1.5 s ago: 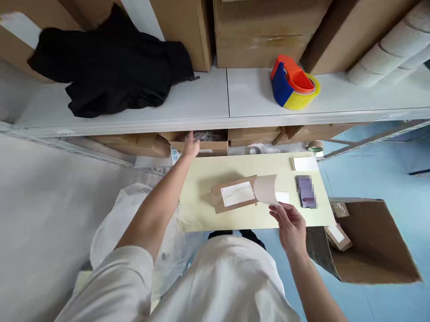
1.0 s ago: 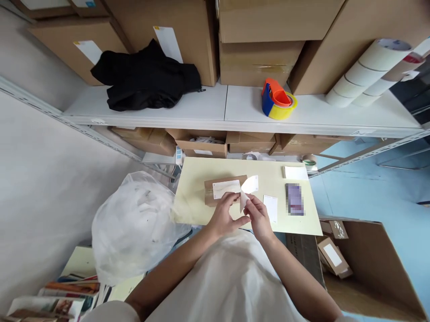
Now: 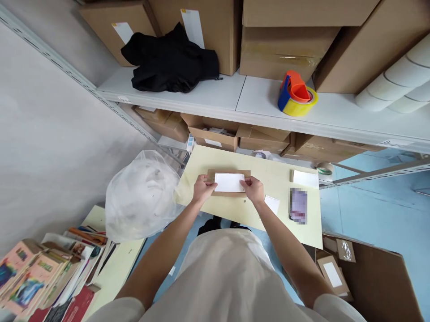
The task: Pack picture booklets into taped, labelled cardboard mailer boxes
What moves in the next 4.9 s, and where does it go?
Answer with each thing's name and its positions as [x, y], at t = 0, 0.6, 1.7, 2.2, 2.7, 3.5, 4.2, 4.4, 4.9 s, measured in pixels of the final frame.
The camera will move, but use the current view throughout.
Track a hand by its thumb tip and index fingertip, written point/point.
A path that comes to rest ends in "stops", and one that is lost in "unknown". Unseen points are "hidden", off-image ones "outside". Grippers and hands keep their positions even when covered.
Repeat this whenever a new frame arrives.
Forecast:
small brown cardboard mailer box: [228, 182] [227, 183] [237, 191] [291, 239] [363, 291] [328, 268] stops
white adhesive label: [229, 182] [227, 184] [239, 193] [283, 235] [351, 281] [328, 268] stops
left hand: [216, 184]/[209, 177] [212, 180]/[209, 171] [219, 189]/[215, 177] [295, 242]/[297, 217] [405, 309]/[401, 284] [224, 211]/[224, 204] [146, 266]/[146, 257] [99, 312]/[99, 304] outside
right hand: [242, 181]/[243, 183] [240, 181]/[245, 170] [255, 201]/[255, 199] unknown

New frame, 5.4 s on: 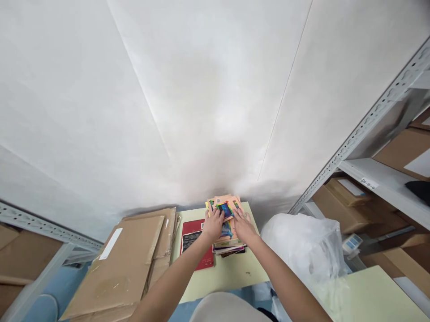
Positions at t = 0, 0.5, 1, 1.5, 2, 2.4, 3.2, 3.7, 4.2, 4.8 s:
peach booklet with dark rainbow-framed picture: [225, 208] [227, 224] [246, 230] [272, 261] outside outside outside outside outside outside
left hand: [222, 224]/[225, 213] [220, 223]/[215, 228] [236, 249]/[231, 249] [261, 270]/[259, 270] outside outside outside outside outside outside
right hand: [238, 227]/[230, 218] [246, 236]/[233, 222] [256, 238]/[253, 222] [288, 274]/[283, 259] outside outside outside outside outside outside

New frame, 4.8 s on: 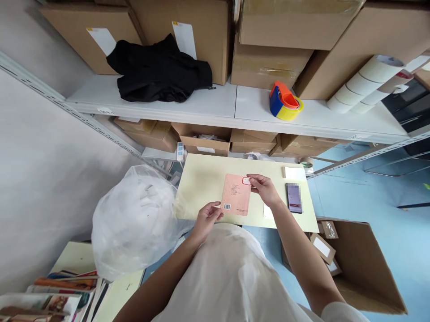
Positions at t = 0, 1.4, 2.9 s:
peach booklet with dark rainbow-framed picture: [236, 194] [220, 193] [195, 165]
left hand: [222, 210]/[221, 206] [208, 200]/[211, 197] unknown
right hand: [250, 179]/[247, 177] [243, 184]/[237, 176] [201, 171]/[201, 169]

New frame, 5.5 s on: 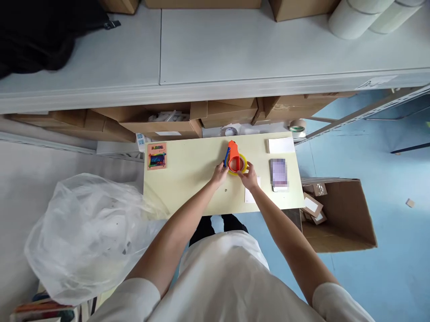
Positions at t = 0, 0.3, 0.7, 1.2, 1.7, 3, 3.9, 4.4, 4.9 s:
white foam wrapping sheet: hidden hidden hidden hidden hidden [9, 295] outside [102, 280] [182, 205]
left hand: [228, 166]/[228, 160] [227, 170]/[227, 165] [205, 217]/[203, 212] [167, 255]/[167, 241] [104, 239]/[108, 225] [9, 281]/[19, 270] outside [61, 271]/[71, 235] [121, 196]/[129, 186]
right hand: [237, 171]/[246, 162] [238, 174]/[249, 163] [239, 201]/[243, 188] [197, 209]/[193, 204] [124, 225]/[121, 224] outside unknown

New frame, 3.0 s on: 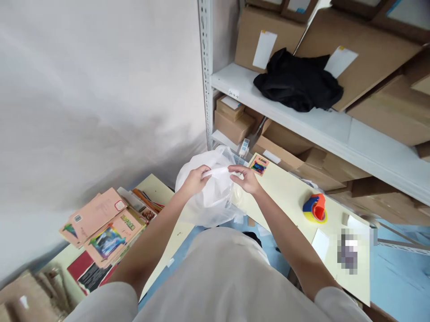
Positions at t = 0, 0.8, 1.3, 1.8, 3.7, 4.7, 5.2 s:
peach booklet with dark rainbow-framed picture: [259, 165] [259, 165] [259, 165] [259, 165] [259, 166] [287, 219] [286, 219]
white foam wrapping sheet: [218, 183] [304, 216] [292, 215] [284, 210] [268, 201] stops
left hand: [211, 176]/[212, 174] [268, 181]/[265, 181] [276, 194]/[277, 180] [249, 174]/[253, 172] [252, 170]/[253, 170] [280, 225]/[281, 220] [279, 231]/[281, 222]

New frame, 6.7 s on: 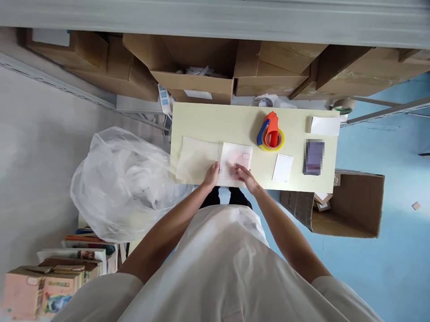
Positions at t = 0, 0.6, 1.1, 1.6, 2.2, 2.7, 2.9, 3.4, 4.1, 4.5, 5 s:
peach booklet with dark rainbow-framed picture: [236, 165] [238, 165] [243, 162] [235, 161] [245, 163] [223, 160] [223, 160] [223, 160] [185, 118] [183, 114] [181, 118]
white foam wrapping sheet: [215, 163] [215, 163] [226, 162] [223, 162] [234, 162] [223, 161] [223, 161] [223, 161] [185, 118] [183, 114] [181, 118]
right hand: [238, 168]/[234, 165] [244, 174]/[247, 167] [246, 171]/[249, 167] [243, 173]/[246, 167] [245, 175]/[248, 170] [218, 175]/[221, 164] [228, 176]/[231, 167] [231, 174]/[235, 167] [195, 138]/[200, 128] [195, 137]/[200, 126] [221, 177]/[225, 169]

